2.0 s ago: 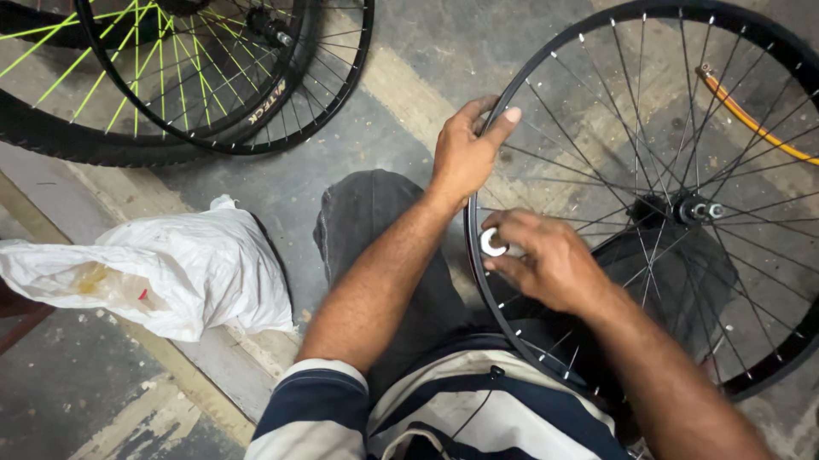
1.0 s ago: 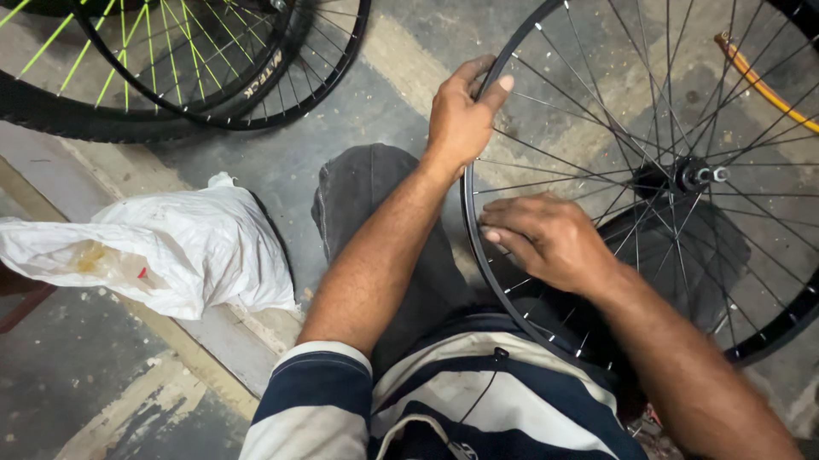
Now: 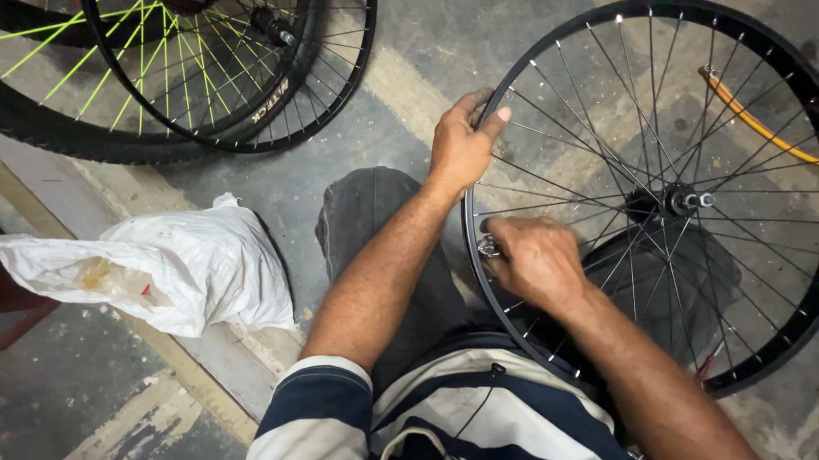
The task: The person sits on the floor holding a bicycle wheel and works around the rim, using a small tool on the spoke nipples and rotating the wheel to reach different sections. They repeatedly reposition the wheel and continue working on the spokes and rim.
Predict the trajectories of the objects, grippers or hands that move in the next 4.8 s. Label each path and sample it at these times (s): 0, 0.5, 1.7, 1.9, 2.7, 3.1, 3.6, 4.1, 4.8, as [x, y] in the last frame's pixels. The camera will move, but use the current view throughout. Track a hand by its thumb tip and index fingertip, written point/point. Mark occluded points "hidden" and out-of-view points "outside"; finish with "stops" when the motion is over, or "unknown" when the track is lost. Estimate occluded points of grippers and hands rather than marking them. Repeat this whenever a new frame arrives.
black spoked bicycle wheel without tire: [658, 202] [641, 215] [667, 198] [651, 207] [659, 202] [661, 202] [654, 209] stops
small round silver spoke wrench: [489, 247] hidden [506, 270] [505, 299] [525, 249] [495, 262] [500, 250] [498, 256] [493, 264]
left hand: [505, 114]/[489, 94] [508, 109]/[492, 96] [514, 111]/[496, 87] [524, 91]/[505, 77] [508, 110]/[494, 90] [512, 102]/[495, 88] [504, 105]/[499, 100] [502, 105]/[497, 99] [500, 103]/[491, 92]
right hand: [500, 263]/[503, 234] [493, 309]/[490, 297] [510, 294]/[510, 276] [508, 320]/[507, 304] [531, 275]/[524, 253] [499, 271]/[496, 257] [504, 244]/[500, 240] [493, 246]/[495, 240] [494, 284]/[482, 256]

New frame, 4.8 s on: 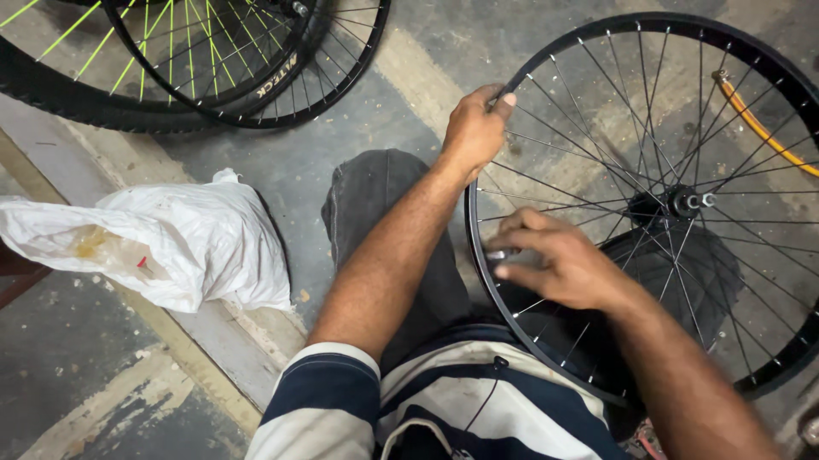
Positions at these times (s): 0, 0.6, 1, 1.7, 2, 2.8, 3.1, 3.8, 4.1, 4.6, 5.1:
black spoked bicycle wheel without tire: [660, 207] [661, 206] [661, 206] [661, 207] [642, 221] [672, 198] stops
small round silver spoke wrench: [496, 256] [499, 251] [496, 252] [496, 254] [507, 321] [507, 266] [510, 266] [505, 265] [505, 266] [503, 267] [510, 264]
left hand: [513, 93]/[504, 81] [513, 96]/[506, 86] [514, 96]/[504, 85] [515, 99]/[504, 88] [525, 94]/[516, 85] [524, 95]/[512, 68] [525, 96]/[513, 71] [523, 92]/[511, 66] [525, 93]/[511, 63] [519, 100]/[507, 74] [526, 92]/[514, 63]
right hand: [496, 276]/[486, 247] [495, 264]/[510, 233] [497, 269]/[505, 242] [499, 266]/[494, 250] [510, 333]/[503, 313] [509, 269]/[510, 259] [518, 279]/[516, 249] [516, 285]/[510, 271] [510, 287]/[503, 249] [504, 286]/[498, 249] [506, 293]/[506, 267]

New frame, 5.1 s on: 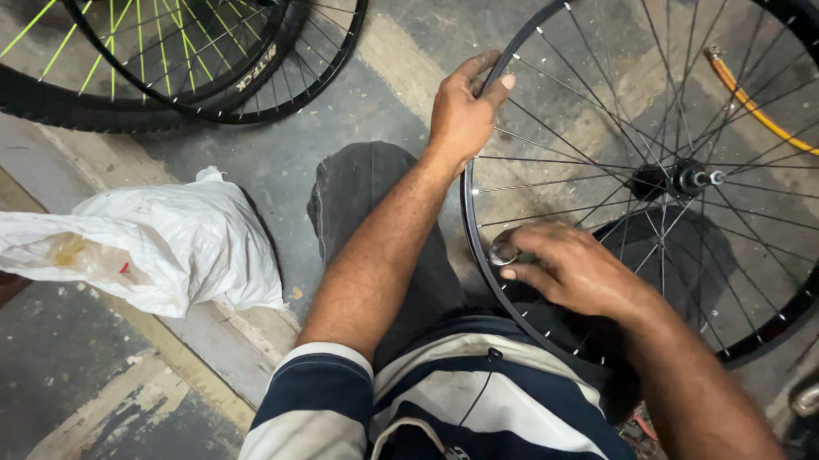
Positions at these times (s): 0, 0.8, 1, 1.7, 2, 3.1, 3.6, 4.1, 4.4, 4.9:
black spoked bicycle wheel without tire: [664, 180] [659, 181] [648, 191] [653, 189] [655, 189] [654, 190] [639, 202] [659, 182] stops
small round silver spoke wrench: [503, 253] [508, 260] [517, 299] [485, 256] [490, 254] [490, 257] [497, 291] [489, 245] stops
left hand: [514, 76]/[500, 46] [515, 73]/[494, 51] [508, 84]/[496, 59] [507, 87]/[493, 62] [511, 89]/[497, 62] [513, 92]/[493, 66] [509, 87]/[497, 63] [502, 91]/[491, 57] [501, 74]/[491, 57] [506, 71]/[493, 54]
right hand: [500, 283]/[498, 257] [511, 285]/[511, 267] [520, 323]/[518, 303] [491, 267]/[487, 251] [502, 272]/[495, 234] [493, 273]/[486, 246] [502, 313]/[501, 293] [492, 258]/[487, 238] [499, 253]/[492, 243] [481, 237]/[484, 230]

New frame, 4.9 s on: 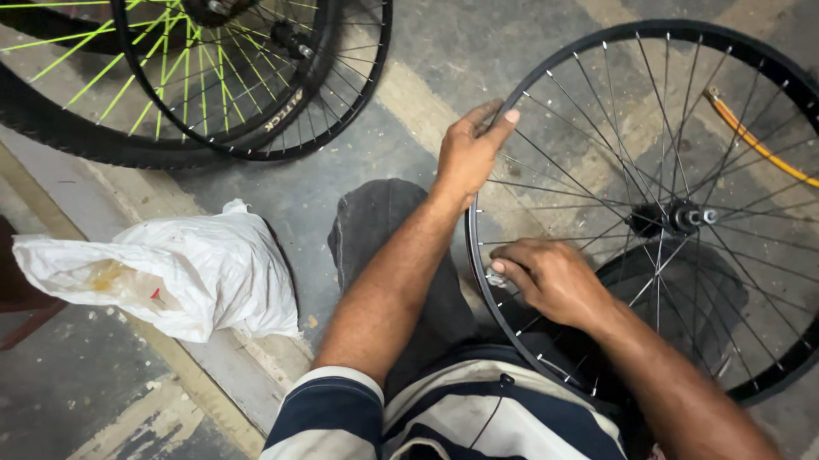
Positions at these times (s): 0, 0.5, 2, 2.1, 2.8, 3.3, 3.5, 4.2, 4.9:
small round silver spoke wrench: [498, 275] [500, 275] hidden [504, 280] [503, 278] [505, 281] [504, 280] [527, 320] [503, 263]
right hand: [492, 269]/[496, 262] [505, 289]/[505, 256] [506, 283]/[505, 276] [507, 300]/[508, 278] [509, 290]/[515, 269] [502, 294]/[509, 264] [502, 296]/[504, 276] [562, 351]/[545, 329] [504, 270]/[507, 256]

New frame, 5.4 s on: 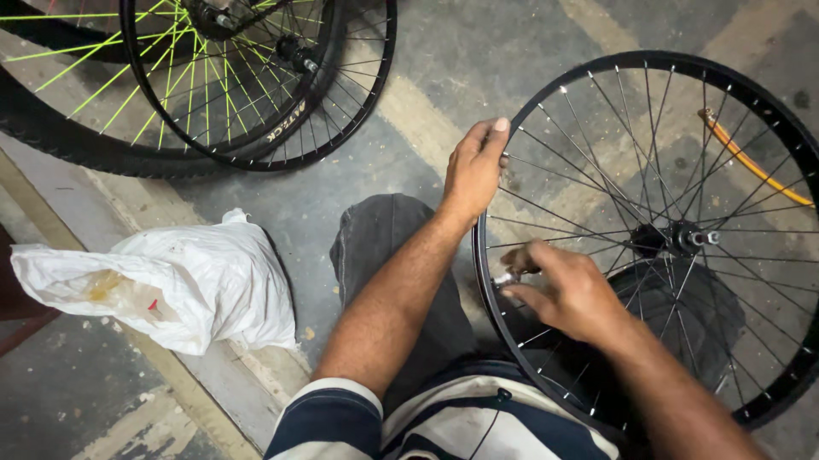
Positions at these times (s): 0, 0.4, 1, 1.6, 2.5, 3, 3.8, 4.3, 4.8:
black spoked bicycle wheel without tire: [663, 240] [662, 242] [662, 243] [663, 243] [669, 241] [626, 242] [658, 241] stops
small round silver spoke wrench: [507, 276] [501, 277] [501, 280] [498, 286] [519, 258] [475, 249] [489, 253] stops
left hand: [504, 125]/[508, 127] [515, 133]/[508, 132] [517, 136]/[503, 131] [521, 143]/[504, 130] [514, 154]/[502, 130] [491, 147]/[484, 125] [506, 150]/[496, 123] [511, 149]/[497, 122] [513, 146]/[501, 122]
right hand: [504, 292]/[516, 266] [510, 295]/[511, 284] [492, 296]/[498, 260] [504, 298]/[502, 277] [517, 276]/[521, 258] [475, 260]/[489, 234] [490, 268]/[487, 245] [483, 283]/[480, 243] [493, 278]/[513, 263]

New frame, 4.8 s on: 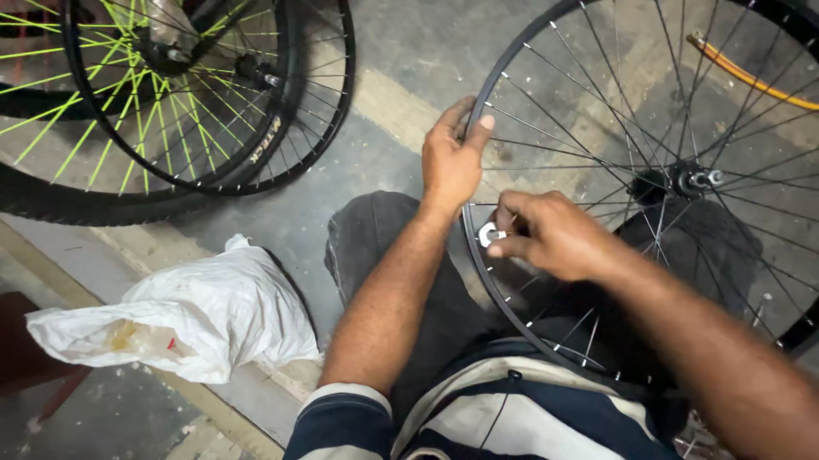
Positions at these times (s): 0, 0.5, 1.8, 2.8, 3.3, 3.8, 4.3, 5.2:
black spoked bicycle wheel without tire: [663, 184] [665, 182] [662, 189] [665, 190] [664, 189] [661, 193] [662, 166] [662, 172]
small round silver spoke wrench: [491, 235] [490, 232] [493, 242] [495, 260] [494, 261] [494, 259] [530, 268] [500, 235]
left hand: [491, 119]/[476, 96] [490, 119]/[474, 98] [493, 120]/[478, 99] [500, 115]/[483, 89] [499, 115]/[481, 89] [494, 114]/[482, 95] [490, 115]/[473, 87] [478, 100]/[479, 95]
right hand: [496, 255]/[514, 236] [494, 247]/[498, 224] [493, 264]/[483, 227] [499, 263]/[495, 245] [507, 285]/[496, 255] [502, 263]/[502, 259] [537, 280]/[527, 263] [506, 253]/[492, 216]

